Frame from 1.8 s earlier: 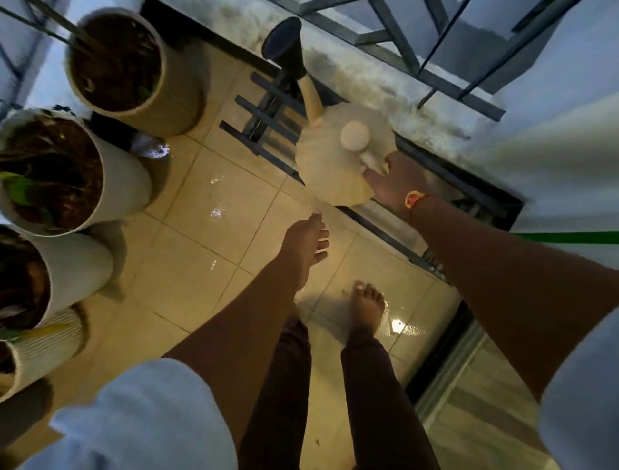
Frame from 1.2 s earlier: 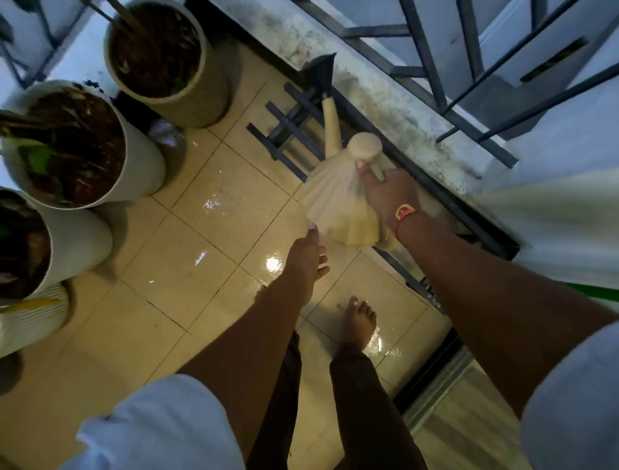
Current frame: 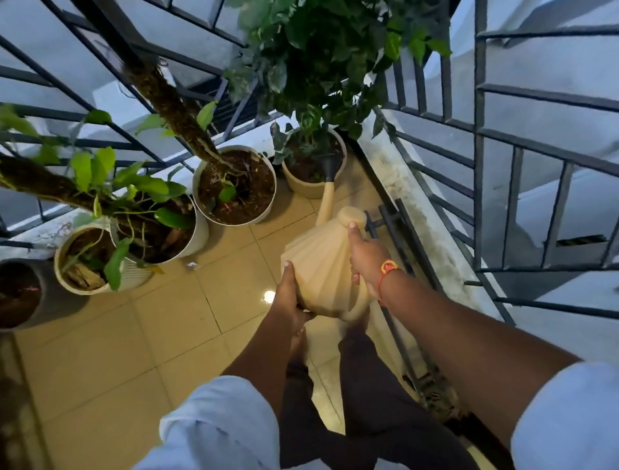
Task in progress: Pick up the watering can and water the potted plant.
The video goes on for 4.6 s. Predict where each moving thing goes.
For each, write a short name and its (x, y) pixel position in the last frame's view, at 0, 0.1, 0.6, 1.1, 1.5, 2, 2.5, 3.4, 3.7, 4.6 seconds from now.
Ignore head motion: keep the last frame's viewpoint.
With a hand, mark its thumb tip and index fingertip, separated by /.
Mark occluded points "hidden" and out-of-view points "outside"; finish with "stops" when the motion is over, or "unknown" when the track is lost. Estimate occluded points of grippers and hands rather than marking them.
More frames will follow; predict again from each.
beige watering can: (327, 264) (340, 255) (351, 218) (342, 208) (343, 205) (342, 204) (339, 200) (340, 205) (342, 206) (322, 234)
left hand: (293, 258)/(304, 275) (304, 252)/(313, 269) (323, 224)/(324, 242) (316, 211)/(317, 235) (317, 206)/(319, 231) (315, 207)/(316, 233) (313, 204)/(315, 230) (316, 213)/(315, 233) (322, 217)/(320, 232) (291, 246)/(306, 263)
right hand: (352, 219)/(350, 250) (360, 210)/(357, 242) (359, 175)/(361, 197) (348, 170)/(349, 183) (349, 164)/(347, 177) (347, 161)/(343, 175) (346, 161)/(341, 175) (352, 168)/(350, 183) (354, 173)/(355, 190) (326, 205)/(329, 220)

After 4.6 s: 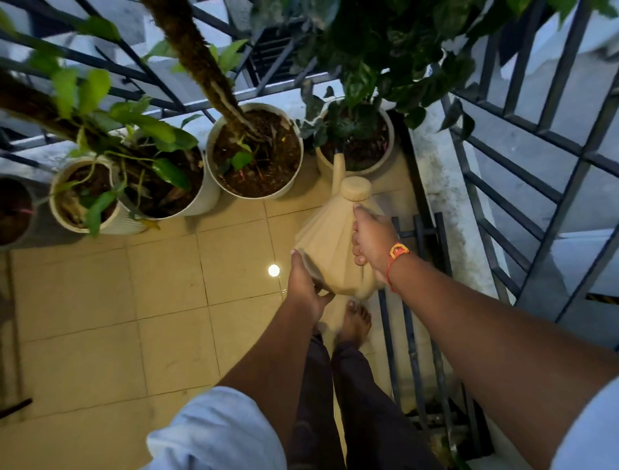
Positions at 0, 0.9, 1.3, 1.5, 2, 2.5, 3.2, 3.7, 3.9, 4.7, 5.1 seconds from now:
beige watering can: (339, 242) (250, 240) (236, 222) (235, 221) (239, 217) (240, 213) (238, 216) (210, 223) (171, 243) (60, 260) (68, 250)
left hand: (298, 245)/(311, 267) (202, 231)/(227, 262) (189, 218)/(219, 251) (188, 217)/(217, 251) (194, 216)/(222, 248) (192, 219)/(227, 246) (186, 220)/(226, 233) (155, 232)/(198, 243) (114, 254)/(165, 262) outside/(81, 282) (9, 256)/(87, 278)
right hand: (353, 207)/(352, 227) (257, 184)/(248, 202) (242, 162)/(234, 183) (239, 161)/(231, 181) (240, 154)/(234, 175) (238, 156)/(235, 175) (229, 175)/(254, 211) (202, 164)/(219, 202) (149, 183)/(166, 215) (31, 197)/(33, 229) (44, 184)/(38, 211)

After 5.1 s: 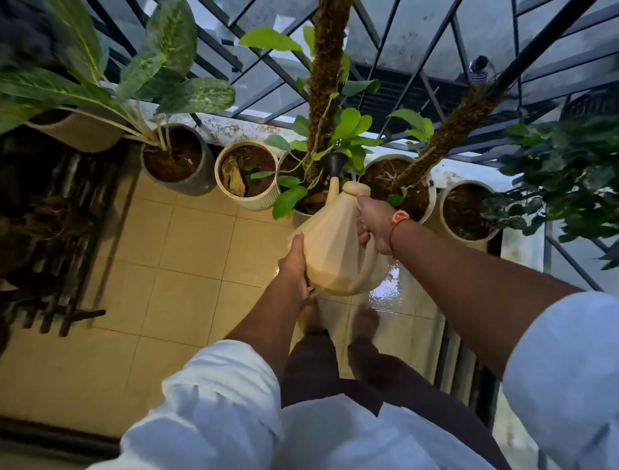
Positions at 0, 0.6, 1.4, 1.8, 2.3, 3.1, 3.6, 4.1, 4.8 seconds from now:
beige watering can: (339, 239) (349, 239) (345, 250) (349, 253) (343, 247) (227, 214) (210, 197) (219, 197) (207, 194)
left hand: (301, 228)/(302, 253) (311, 229)/(312, 254) (311, 243)/(315, 259) (317, 246)/(319, 261) (300, 246)/(312, 255) (188, 208)/(204, 229) (175, 188)/(186, 217) (185, 190)/(194, 221) (171, 191)/(191, 210)
right hand: (359, 197)/(356, 215) (370, 199)/(368, 209) (370, 215)/(368, 233) (376, 224)/(377, 245) (364, 213)/(371, 236) (237, 171)/(239, 190) (218, 152)/(217, 171) (228, 152)/(224, 165) (213, 157)/(216, 181)

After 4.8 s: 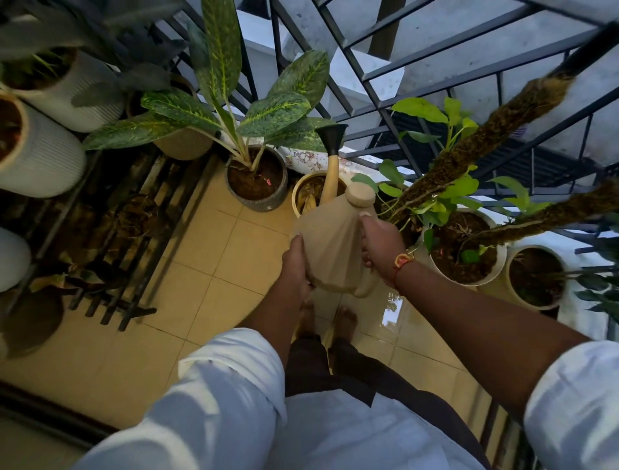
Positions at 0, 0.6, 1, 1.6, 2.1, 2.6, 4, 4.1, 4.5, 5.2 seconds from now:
beige watering can: (338, 240) (294, 220) (255, 218) (237, 203) (236, 198) (237, 199) (224, 198) (220, 198) (160, 221) (54, 311)
left hand: (302, 231)/(302, 245) (256, 225)/(266, 233) (215, 214)/(226, 236) (202, 201)/(214, 224) (201, 196)/(209, 222) (202, 197)/(211, 222) (189, 206)/(203, 218) (179, 205)/(197, 219) (110, 240)/(140, 250) (10, 337)/(63, 335)
right hand: (362, 212)/(360, 234) (314, 189)/(316, 212) (254, 175)/(261, 201) (246, 159)/(246, 175) (245, 159)/(244, 171) (244, 158)/(241, 172) (222, 159)/(234, 184) (223, 159)/(237, 178) (141, 173)/(168, 183) outside/(42, 274)

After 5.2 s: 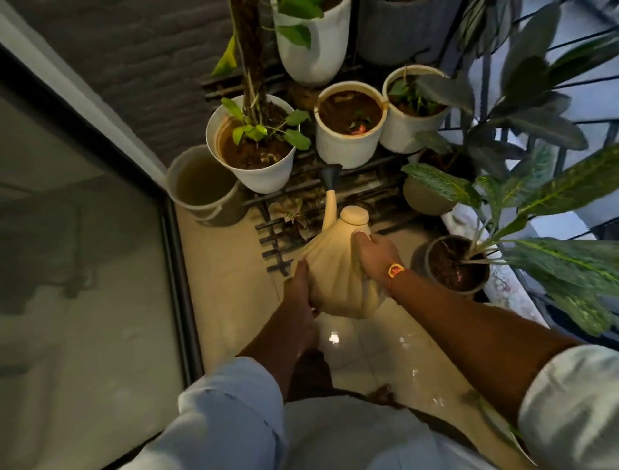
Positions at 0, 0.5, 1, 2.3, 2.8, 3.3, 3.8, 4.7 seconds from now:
beige watering can: (339, 266) (290, 265) (274, 263) (275, 264) (291, 257) (353, 239) (386, 170) (388, 130)
left hand: (307, 256)/(307, 273) (261, 259)/(261, 280) (245, 255)/(244, 280) (244, 252)/(242, 278) (259, 247)/(263, 267) (327, 222)/(323, 245) (359, 162)/(354, 191) (357, 126)/(358, 162)
right hand: (357, 229)/(359, 240) (305, 232)/(306, 250) (289, 232)/(284, 250) (290, 234)/(283, 250) (303, 235)/(305, 250) (376, 207)/(374, 226) (404, 128)/(402, 147) (397, 83)/(393, 97)

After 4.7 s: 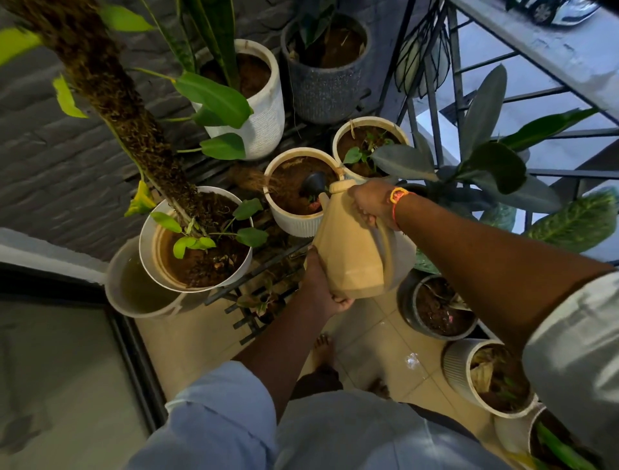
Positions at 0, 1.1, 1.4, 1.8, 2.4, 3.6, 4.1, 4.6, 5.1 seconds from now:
beige watering can: (356, 241) (373, 214) (402, 203) (414, 199) (417, 185) (403, 176) (389, 188) (359, 220) (366, 284)
left hand: (320, 243)/(328, 271) (338, 205)/(330, 227) (367, 196)/(362, 225) (374, 189)/(372, 223) (368, 179)/(377, 210) (357, 169)/(364, 203) (348, 181)/(349, 205) (330, 208)/(330, 225) (337, 271)/(329, 287)
right hand: (354, 190)/(354, 208) (397, 173)/(393, 194) (422, 151)/(417, 171) (429, 144)/(425, 158) (418, 145)/(417, 148) (414, 121)/(410, 135) (407, 134)/(401, 154) (376, 202)/(380, 215) (389, 265)/(392, 282)

